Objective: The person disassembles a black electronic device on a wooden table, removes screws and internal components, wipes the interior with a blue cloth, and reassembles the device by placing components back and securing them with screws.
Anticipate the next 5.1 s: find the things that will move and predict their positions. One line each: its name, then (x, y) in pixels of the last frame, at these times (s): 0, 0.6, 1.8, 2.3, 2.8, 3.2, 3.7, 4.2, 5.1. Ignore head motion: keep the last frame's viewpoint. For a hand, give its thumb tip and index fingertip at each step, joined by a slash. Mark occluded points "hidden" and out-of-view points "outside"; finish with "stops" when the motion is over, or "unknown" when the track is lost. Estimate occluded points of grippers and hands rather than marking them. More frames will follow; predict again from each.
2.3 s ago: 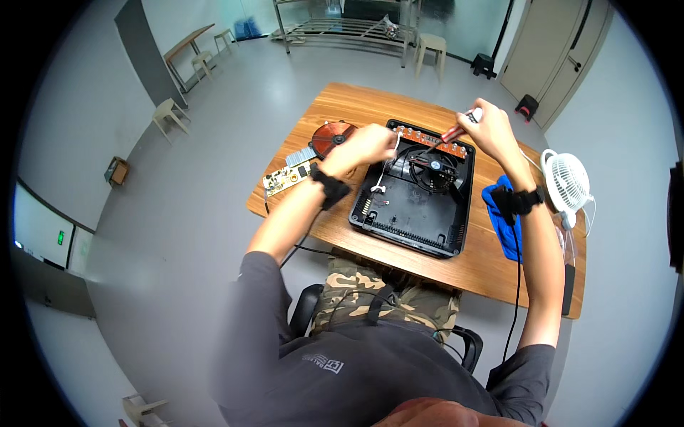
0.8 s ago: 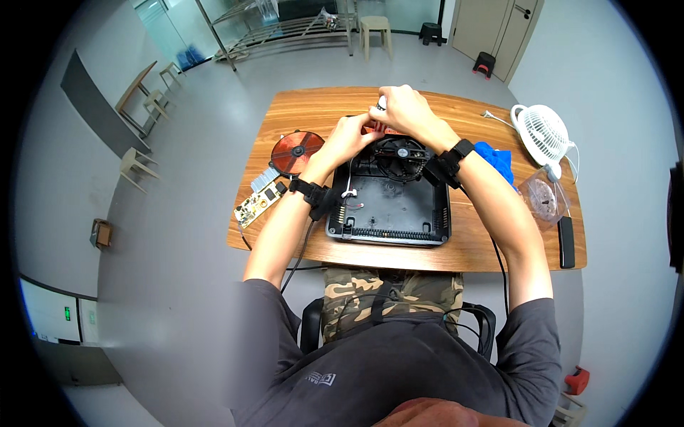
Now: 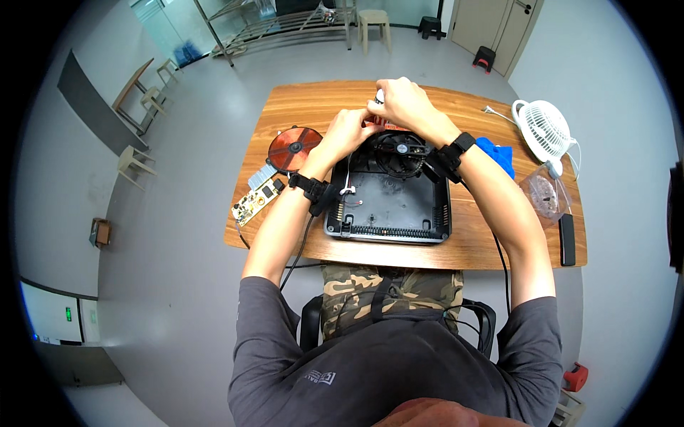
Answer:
red and white screwdriver: (378, 113) (380, 114) hidden hidden (373, 117) (373, 117) (374, 115) (365, 118) (372, 113)
right hand: (370, 103)/(383, 94) (366, 102)/(389, 99) (357, 105)/(381, 98) (372, 108)/(379, 95) (367, 100)/(378, 94) (369, 102)/(380, 88) (368, 99)/(386, 98) (361, 111)/(377, 96) (365, 109)/(382, 93)

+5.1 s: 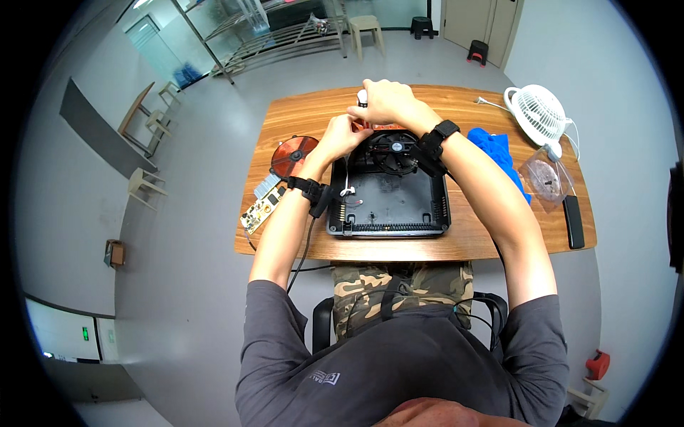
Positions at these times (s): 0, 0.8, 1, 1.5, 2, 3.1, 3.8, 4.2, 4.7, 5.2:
red and white screwdriver: (362, 115) (360, 118) (364, 122) (366, 114) (357, 101) (463, 177) stops
small black cooling fan: (397, 148) (397, 148) (397, 148) (397, 148) (397, 148) (397, 148) (395, 147) (390, 132) (368, 115) (324, 97)
left hand: (375, 133)/(365, 126) (363, 149)/(363, 143) (369, 149)/(365, 141) (367, 143)/(361, 139) (318, 169)/(312, 167) (356, 157)/(356, 148) (379, 155)/(383, 142) (372, 141)/(378, 127) (348, 124)/(353, 107) (305, 106)/(311, 94)
right hand: (355, 113)/(370, 96) (358, 110)/(366, 94) (358, 108)/(368, 98) (362, 95)/(375, 88) (358, 77)/(370, 75) (450, 154)/(467, 155) (441, 163)/(458, 163) (442, 137)/(460, 139) (389, 123)/(393, 101) (353, 102)/(355, 89)

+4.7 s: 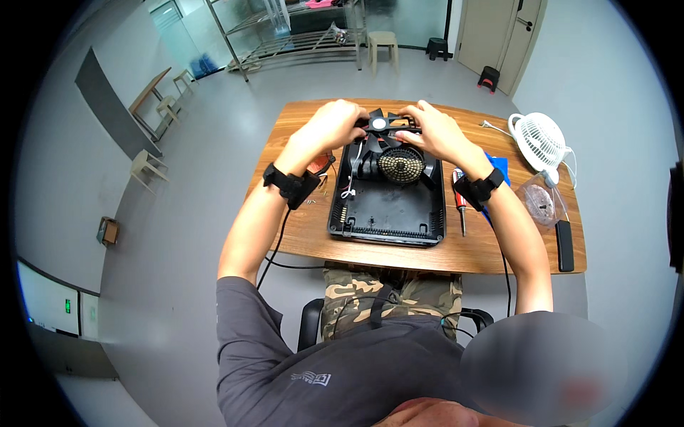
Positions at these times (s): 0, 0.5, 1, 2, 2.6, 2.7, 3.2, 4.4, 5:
red and white screwdriver: (460, 200) (460, 200) (460, 200) (460, 200) (460, 197) (459, 198) (471, 162) (436, 109) (434, 109)
small black cooling fan: (379, 125) (341, 103) (318, 121) stops
left hand: (360, 132)/(365, 116) (320, 110)/(328, 99) (304, 125)/(310, 115) (312, 132)/(317, 121) (401, 143)/(407, 135) (401, 143)/(406, 135) (400, 145)/(401, 138) stops
right hand: (398, 135)/(404, 114) (366, 112)/(369, 100) (338, 130)/(343, 120) (379, 112)/(385, 111) (450, 177)/(465, 178) (448, 183)/(464, 183) (466, 147)/(475, 142) (428, 105)/(440, 99) (424, 104)/(438, 99)

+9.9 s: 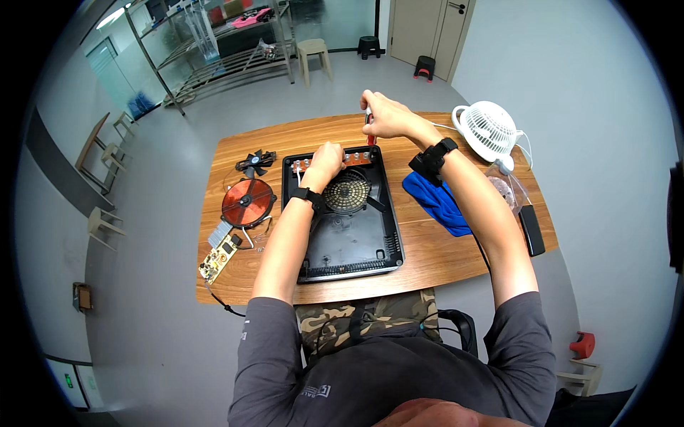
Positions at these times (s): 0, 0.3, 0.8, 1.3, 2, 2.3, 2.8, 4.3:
red and white screwdriver: (371, 133) (372, 133) (370, 133) (371, 130) (379, 130) (365, 123) (335, 115) (378, 129)
left hand: (341, 167)/(340, 160) (341, 167)/(340, 159) (341, 167)/(340, 159) (357, 162)/(355, 157) (372, 158)/(366, 158) (338, 156)/(333, 154) (274, 203)/(271, 201) (335, 170)/(338, 159)
right hand: (361, 123)/(367, 109) (363, 118)/(369, 103) (361, 121)/(366, 104) (366, 120)/(376, 105) (380, 116)/(387, 103) (368, 105)/(379, 94) (341, 93)/(357, 82) (377, 113)/(386, 101)

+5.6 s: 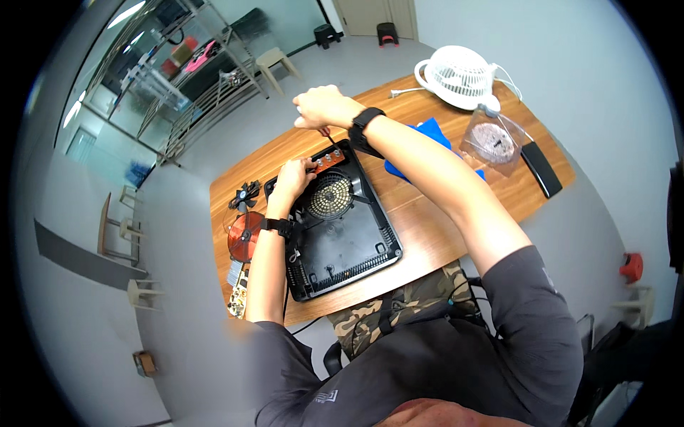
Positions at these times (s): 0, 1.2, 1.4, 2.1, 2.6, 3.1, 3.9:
right hand: (298, 121)/(305, 111) (294, 115)/(298, 111) (300, 113)/(308, 108) (296, 116)/(310, 110) (300, 125)/(299, 112) (300, 125)/(291, 108) (300, 120)/(299, 114)

